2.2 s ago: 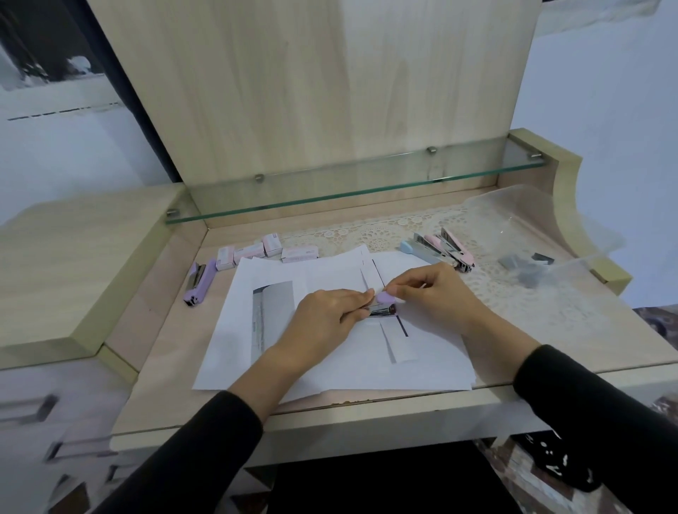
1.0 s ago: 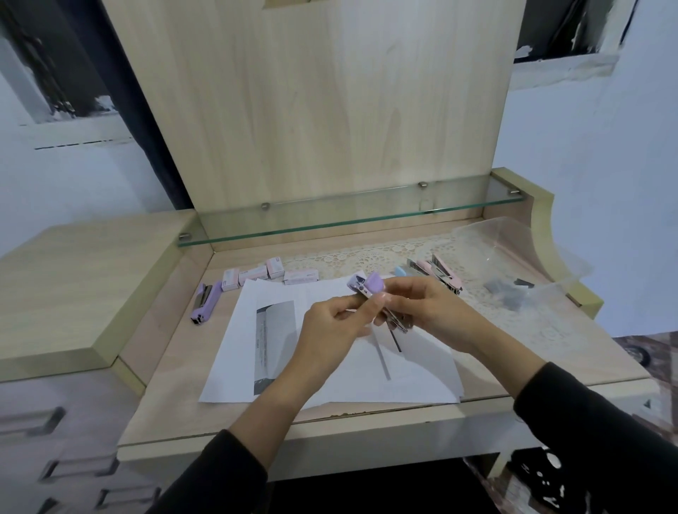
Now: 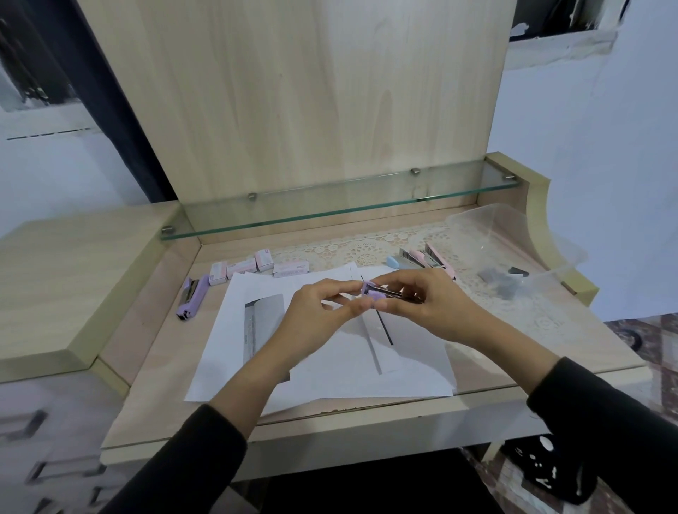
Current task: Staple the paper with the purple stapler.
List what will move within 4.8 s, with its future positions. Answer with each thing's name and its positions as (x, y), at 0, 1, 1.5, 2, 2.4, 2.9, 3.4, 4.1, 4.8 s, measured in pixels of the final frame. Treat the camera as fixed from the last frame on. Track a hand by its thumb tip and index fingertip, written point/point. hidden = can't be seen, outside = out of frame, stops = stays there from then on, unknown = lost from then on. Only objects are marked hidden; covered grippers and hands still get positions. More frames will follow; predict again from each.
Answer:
purple and silver stapler: (389, 293) (407, 285) (402, 285) (406, 286) (405, 286) (399, 290) (408, 291) (408, 285) (412, 281)
printed paper with folded edge: (320, 347) (318, 345) (313, 322) (311, 325) (316, 331) (316, 334) (317, 337) (321, 335) (323, 334)
left hand: (374, 293)/(377, 284) (354, 275)/(360, 267) (361, 241)/(369, 235) (369, 248)/(376, 240) (364, 249)/(368, 240) (358, 249)/(360, 242) (366, 270)/(363, 265) (381, 308)/(366, 254) (391, 290)/(380, 260)
right hand: (369, 301)/(362, 290) (388, 279)/(392, 285) (374, 272)/(380, 288) (379, 267)/(383, 294) (376, 273)/(381, 289) (375, 295)/(382, 282) (380, 276)/(388, 295) (382, 280)/(387, 289) (387, 264)/(392, 292)

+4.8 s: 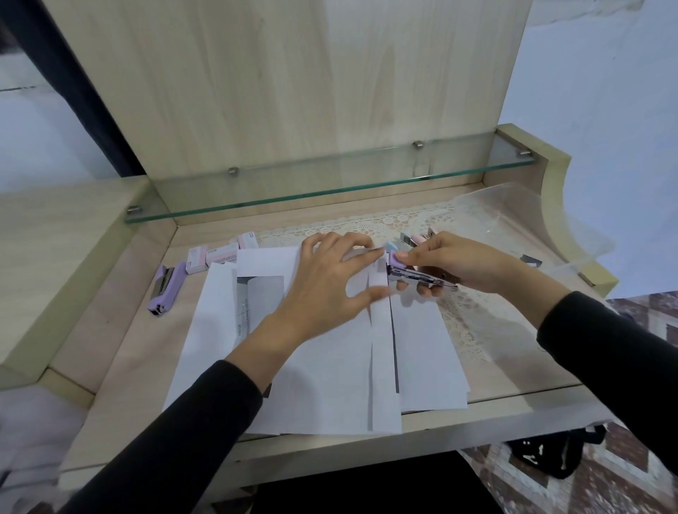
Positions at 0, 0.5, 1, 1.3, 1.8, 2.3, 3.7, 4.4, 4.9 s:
purple and silver stapler: (417, 274) (419, 282) (419, 279) (425, 271) (420, 278) (415, 291) (394, 291) (390, 285) (392, 279)
printed paper with folded edge: (317, 340) (321, 351) (321, 356) (308, 354) (312, 355) (309, 353) (321, 362) stops
left hand: (394, 285)/(380, 248) (403, 288)/(396, 260) (393, 286)/(386, 256) (381, 289)/(374, 255) (386, 291)/(381, 256) (394, 302)/(390, 260) (387, 310)/(384, 264) (373, 297)/(342, 284) (375, 287)/(368, 267)
right hand: (390, 255)/(394, 285) (391, 258)/(394, 294) (398, 260)/(400, 290) (395, 275)/(408, 260) (393, 250)/(401, 290) (382, 275)/(391, 300) (375, 294)/(398, 295) (368, 294)/(391, 293) (366, 286)/(386, 286)

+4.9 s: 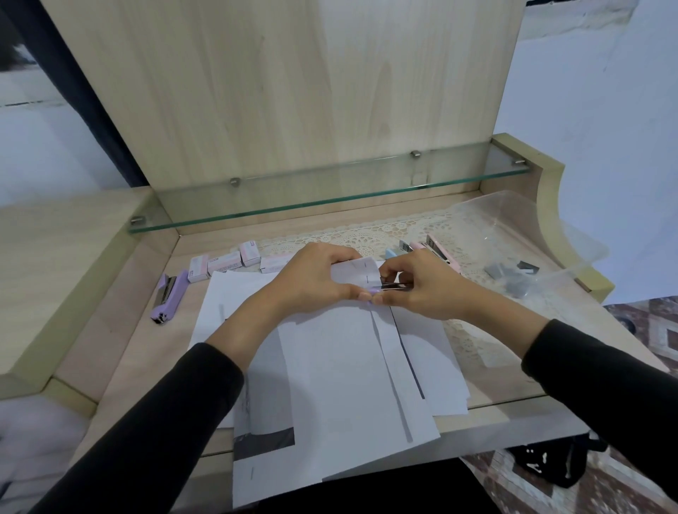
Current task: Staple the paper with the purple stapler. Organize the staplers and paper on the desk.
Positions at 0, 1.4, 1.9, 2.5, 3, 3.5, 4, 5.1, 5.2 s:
purple and silver stapler: (391, 286) (421, 282) (420, 286) (410, 271) (407, 300) stops
purple stapler: (169, 297) (169, 297) (169, 297) (169, 297) (169, 297) (168, 296) (171, 283) (331, 326) (334, 322)
printed paper with folded edge: (324, 368) (312, 357) stops
left hand: (375, 294)/(368, 274) (353, 271)/(350, 258) (369, 315)/(355, 277) (369, 315)/(356, 277) (298, 285)/(304, 277) (164, 282)/(156, 296) (154, 284)/(152, 298) (343, 331)/(315, 332) (351, 325)/(324, 320)
right hand: (365, 294)/(385, 293) (399, 271)/(406, 284) (412, 287)/(406, 278) (391, 268)/(402, 262) (369, 317)/(356, 309) (366, 313)/(353, 304) (366, 311)/(352, 301) (375, 297)/(366, 298) (367, 292)/(375, 308)

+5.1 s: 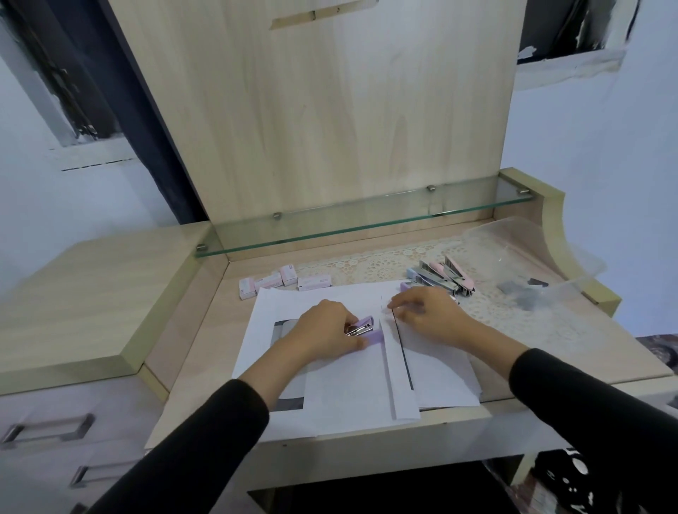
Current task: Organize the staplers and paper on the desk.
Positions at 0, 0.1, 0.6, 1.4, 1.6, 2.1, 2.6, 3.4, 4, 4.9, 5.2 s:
left hand: (370, 336)/(346, 338) (376, 331)/(353, 328) (364, 325)/(363, 297) (347, 308)/(349, 307) (341, 312)/(345, 305) (322, 337)/(324, 317) (348, 323)/(356, 318) (375, 336)/(388, 325) (377, 339)/(379, 331) (369, 340)/(356, 327) (365, 340)/(354, 330)
right hand: (397, 308)/(390, 310) (390, 303)/(397, 317) (368, 307)/(366, 309) (382, 311)/(377, 315) (387, 318)/(383, 319) (412, 338)/(400, 323) (400, 341)/(395, 325) (398, 337)/(396, 328) (395, 339)/(394, 331) (403, 336)/(396, 327) (399, 336)/(389, 331)

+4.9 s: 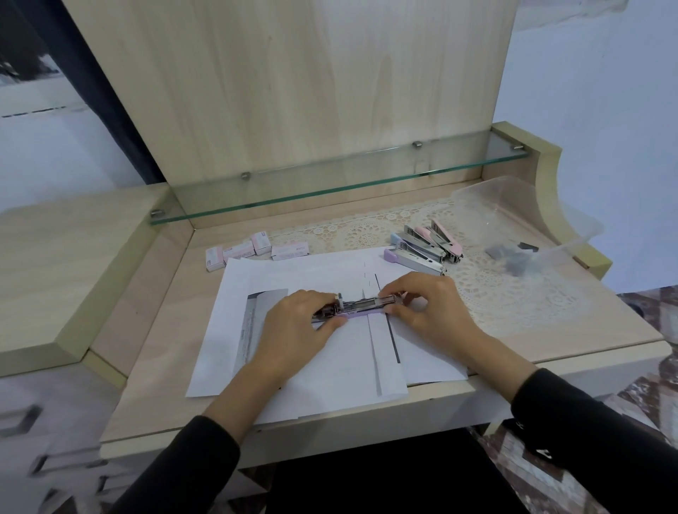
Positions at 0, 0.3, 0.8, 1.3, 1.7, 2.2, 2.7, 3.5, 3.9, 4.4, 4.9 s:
right hand: (387, 307)/(380, 298) (383, 308)/(372, 303) (366, 306)/(359, 304) (355, 310)/(359, 308) (355, 308)/(349, 305) (361, 299)/(360, 296) (344, 304)/(349, 304) (350, 302)/(349, 303) (357, 298)/(352, 306) (352, 298)/(349, 305) (359, 297)/(360, 301)

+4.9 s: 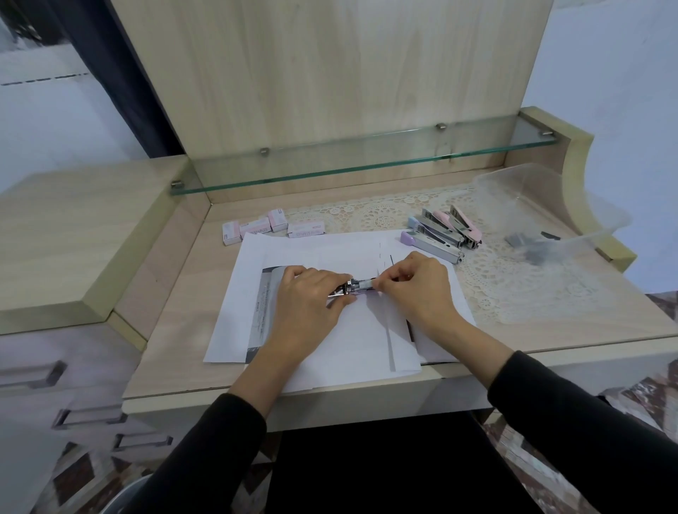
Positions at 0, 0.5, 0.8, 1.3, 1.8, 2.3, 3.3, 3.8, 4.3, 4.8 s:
strip of metal staples: (366, 283) (375, 279) (392, 254) (471, 213) (530, 198) hidden hidden hidden hidden hidden
small pink staple box: (306, 228) (306, 228) (306, 228) (306, 228) (306, 228) (306, 228) (307, 228) (313, 224) (347, 246) (350, 263)
left hand: (353, 297)/(345, 281) (353, 296)/(342, 288) (356, 290)/(344, 287) (356, 289)/(344, 288) (358, 288)/(344, 285) (357, 289)/(344, 287) (293, 227)/(292, 214) (307, 227)/(305, 208) (334, 255)/(339, 227) (358, 270)/(358, 238)
right hand: (375, 277)/(376, 280) (385, 273)/(384, 281) (402, 252)/(406, 258) (486, 204)/(476, 201) (555, 190)/(537, 189) (491, 195)/(486, 193) (390, 257)/(388, 270) (392, 254)/(394, 273) (364, 259)/(363, 232) (382, 271)/(375, 248)

